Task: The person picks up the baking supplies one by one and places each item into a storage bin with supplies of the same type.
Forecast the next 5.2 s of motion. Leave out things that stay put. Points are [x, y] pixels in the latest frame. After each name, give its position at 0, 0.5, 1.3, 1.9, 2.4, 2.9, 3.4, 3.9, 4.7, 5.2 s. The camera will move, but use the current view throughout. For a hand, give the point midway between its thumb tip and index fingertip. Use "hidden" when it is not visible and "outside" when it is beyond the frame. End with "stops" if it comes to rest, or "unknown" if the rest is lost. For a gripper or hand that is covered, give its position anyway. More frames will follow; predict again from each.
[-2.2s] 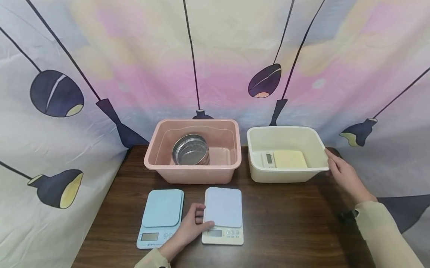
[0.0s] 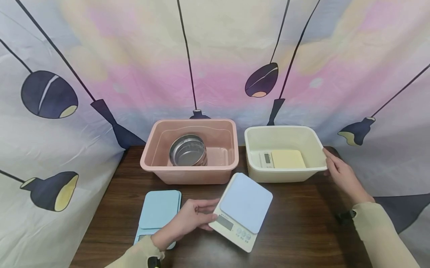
white kitchen scale with pale lavender platform: [241, 211] [254, 192] [272, 137] [282, 131] [283, 146] [284, 152] [286, 158] stops
left hand: [214, 209] [225, 188] [245, 134] [261, 124] [265, 136] [267, 141] [269, 143] [273, 142] [265, 145] [258, 149]

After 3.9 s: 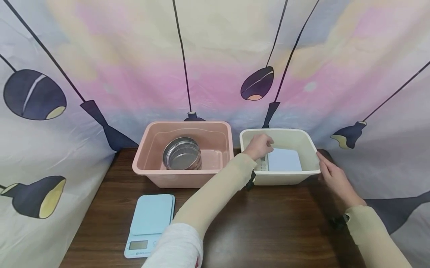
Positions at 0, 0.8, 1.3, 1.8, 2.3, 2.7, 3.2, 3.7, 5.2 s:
left hand: [268, 145] [261, 148] [253, 152] [236, 166] [217, 185] [196, 196] [172, 201] [147, 198] [129, 232]

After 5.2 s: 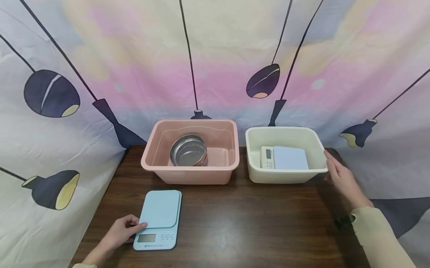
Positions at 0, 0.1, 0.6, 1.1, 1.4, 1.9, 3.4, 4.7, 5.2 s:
light blue kitchen scale: [159, 219] [158, 219] [160, 216] [161, 216] [165, 217] [171, 219] [219, 214] [270, 142] [283, 140]
left hand: [138, 225] [138, 225] [136, 231] [134, 227] [137, 224] [144, 220] [188, 201] [241, 130] [260, 128]

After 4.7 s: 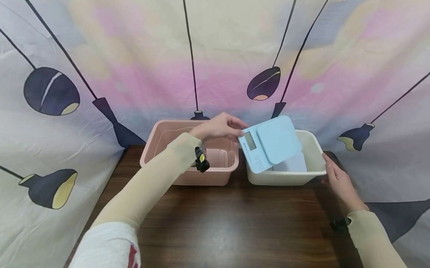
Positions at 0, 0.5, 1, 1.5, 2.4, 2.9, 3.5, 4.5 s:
light blue kitchen scale: [270, 144] [283, 142] [283, 155] [290, 157] stops
left hand: [242, 131] [260, 130] [263, 141] [268, 143] stops

